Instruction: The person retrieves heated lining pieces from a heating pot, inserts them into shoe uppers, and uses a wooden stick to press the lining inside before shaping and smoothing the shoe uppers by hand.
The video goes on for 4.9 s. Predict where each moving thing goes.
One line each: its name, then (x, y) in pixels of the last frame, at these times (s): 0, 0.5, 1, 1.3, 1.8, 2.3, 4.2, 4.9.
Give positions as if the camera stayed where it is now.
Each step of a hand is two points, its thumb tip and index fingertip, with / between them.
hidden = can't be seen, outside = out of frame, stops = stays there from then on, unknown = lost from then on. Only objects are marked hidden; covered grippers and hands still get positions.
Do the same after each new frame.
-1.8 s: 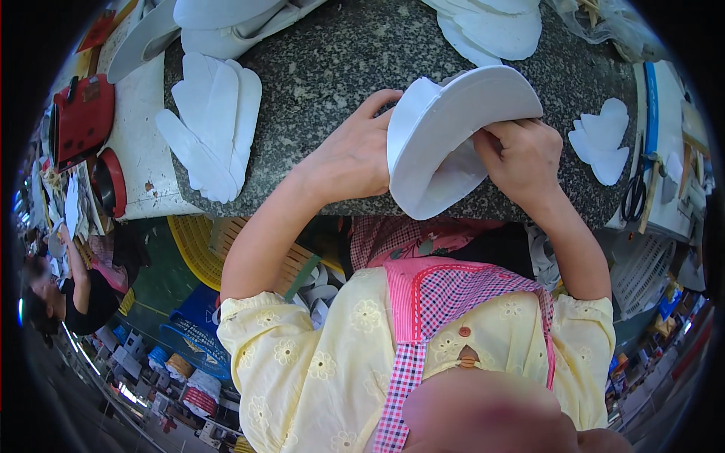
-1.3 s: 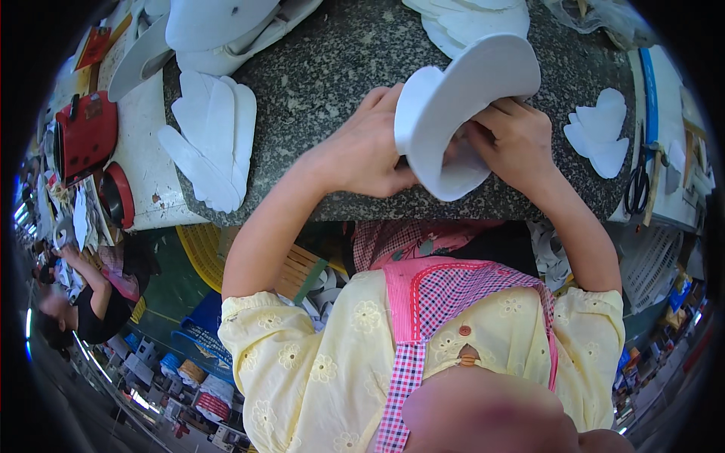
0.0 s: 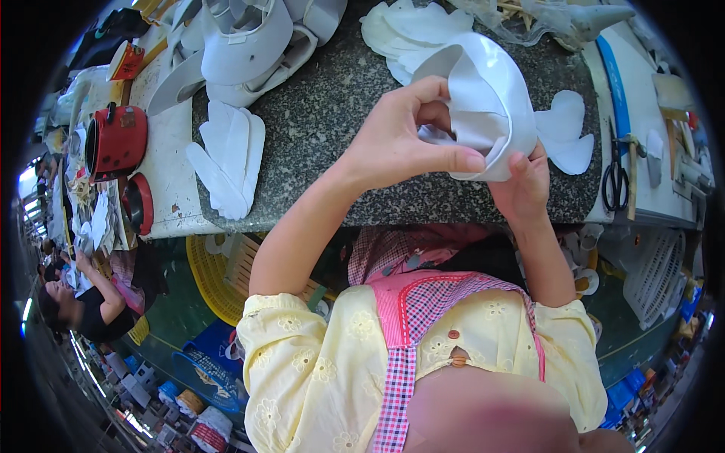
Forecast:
white shoe upper with rhinestone bow: (485, 111) (512, 139) (512, 123) (511, 123) (504, 128) (490, 122) (464, 123) (466, 116)
left hand: (481, 154)/(470, 108) (501, 103)/(494, 82) (494, 188)/(494, 155) (483, 169)/(477, 152) (467, 176)/(476, 144) (458, 177)/(459, 152) (464, 174)/(460, 149) (460, 184)/(460, 165)
right hand: (517, 158)/(498, 119) (515, 184)/(499, 125) (530, 171)/(515, 115) (514, 164)/(523, 125) (500, 147)/(506, 116) (503, 145)/(503, 118) (480, 162)/(489, 128) (491, 169)/(501, 127)

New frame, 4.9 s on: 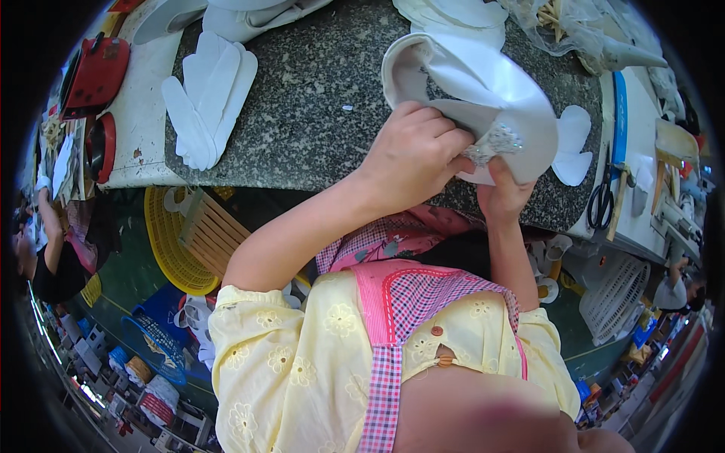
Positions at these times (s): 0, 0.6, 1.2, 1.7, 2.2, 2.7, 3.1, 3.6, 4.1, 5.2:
white shoe upper with rhinestone bow: (481, 102) (483, 140) (467, 136) (476, 134) (469, 150) (474, 150) (472, 157) (484, 110) (459, 81) (453, 87)
left hand: (462, 168)/(466, 149) (451, 181)/(461, 159) (451, 175)/(454, 152) (446, 171)/(443, 157) (490, 117)/(484, 120) (496, 123)/(482, 121) (490, 114)/(490, 106) (502, 158)/(503, 121) (479, 158)/(485, 147) (428, 137)/(445, 131)
right hand: (496, 160)/(511, 122) (527, 157)/(493, 124) (481, 137)/(484, 114) (512, 142)/(502, 125) (505, 159)/(499, 119) (517, 165)/(509, 122) (510, 173)/(490, 118) (519, 164)/(525, 120) (540, 186)/(562, 178) (470, 160)/(467, 129)

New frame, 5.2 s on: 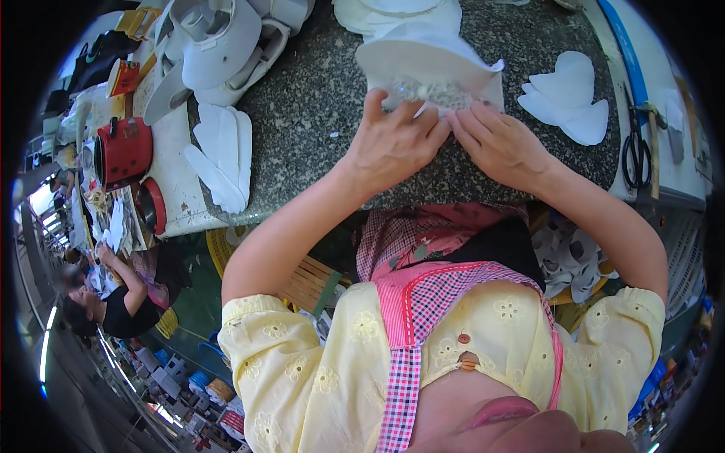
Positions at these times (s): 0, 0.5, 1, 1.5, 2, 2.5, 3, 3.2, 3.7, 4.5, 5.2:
white shoe upper with rhinestone bow: (431, 77) (430, 70) (478, 58) (478, 55) (488, 64) (487, 63) (470, 64) (472, 63) (476, 62) (508, 95) (442, 90)
left hand: (423, 135)/(437, 124) (431, 131)/(441, 116) (434, 128)/(442, 113) (460, 92)/(468, 85) (462, 93)/(470, 87) (460, 83)/(467, 80) (426, 133)/(455, 103) (438, 127)/(459, 97) (450, 114)/(456, 91) (481, 189)/(488, 168) (433, 153)/(445, 118)
right hand: (475, 145)/(459, 114) (470, 134)/(455, 98) (488, 132)/(476, 104) (495, 137)/(480, 108) (490, 139)/(476, 110) (484, 141)/(475, 113) (486, 136)/(472, 110) (492, 136)/(476, 98) (499, 133)/(485, 94) (571, 79)/(510, 63) (489, 146)/(476, 119)

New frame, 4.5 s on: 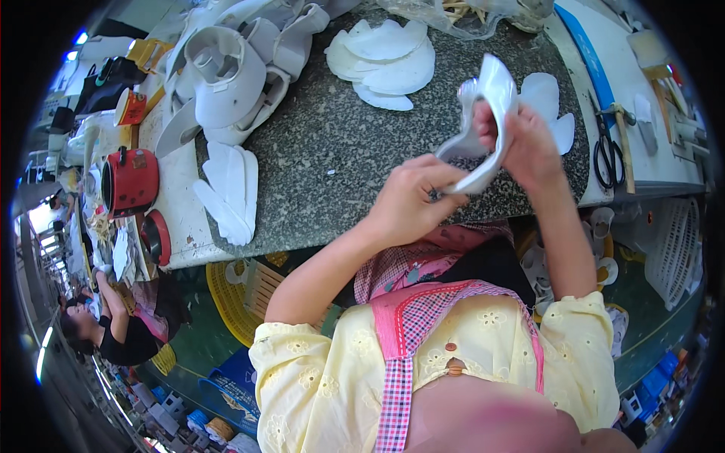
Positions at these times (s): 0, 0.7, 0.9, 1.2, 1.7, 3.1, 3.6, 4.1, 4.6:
white shoe upper with rhinestone bow: (478, 127) (425, 129) (417, 126) (450, 140) (457, 128) (453, 132) (459, 129) (457, 121) (468, 135)
left hand: (462, 210)/(467, 192) (420, 186)/(429, 153) (380, 181)/(391, 157) (399, 153)/(420, 130) (444, 171)/(460, 155) (374, 152)/(419, 138) (404, 158)/(442, 143) (441, 148)/(443, 126) (451, 148)/(443, 123)
right hand: (530, 103)/(479, 99) (469, 174)/(456, 152) (467, 170)/(457, 157) (482, 113)/(473, 107) (483, 174)/(470, 141) (435, 197)/(432, 140) (480, 190)/(472, 163) (476, 130)/(477, 119) (475, 139)/(483, 133)

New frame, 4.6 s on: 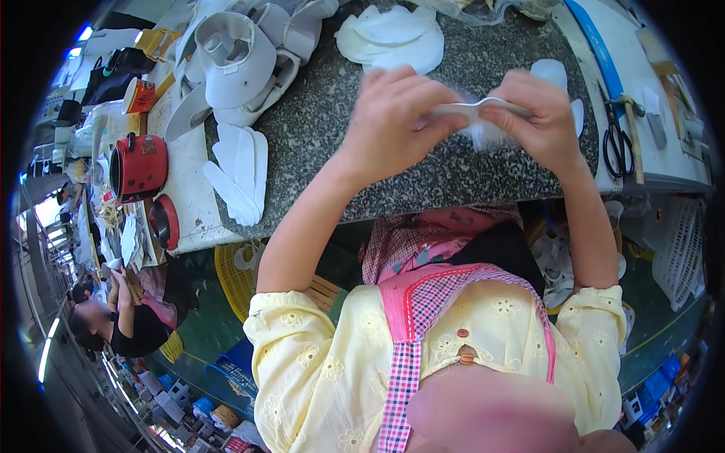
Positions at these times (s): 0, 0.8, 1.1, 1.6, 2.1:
white shoe upper with rhinestone bow: (473, 113) (448, 102) (445, 104) (443, 103) (438, 103)
left hand: (457, 125)/(448, 101) (422, 151)/(428, 140) (432, 161)/(429, 154) (429, 145)/(430, 136) (420, 119)/(424, 118)
right hand: (481, 117)/(489, 112) (466, 167)/(449, 151) (465, 169)/(450, 152) (460, 162)/(452, 145) (459, 164)/(451, 147)

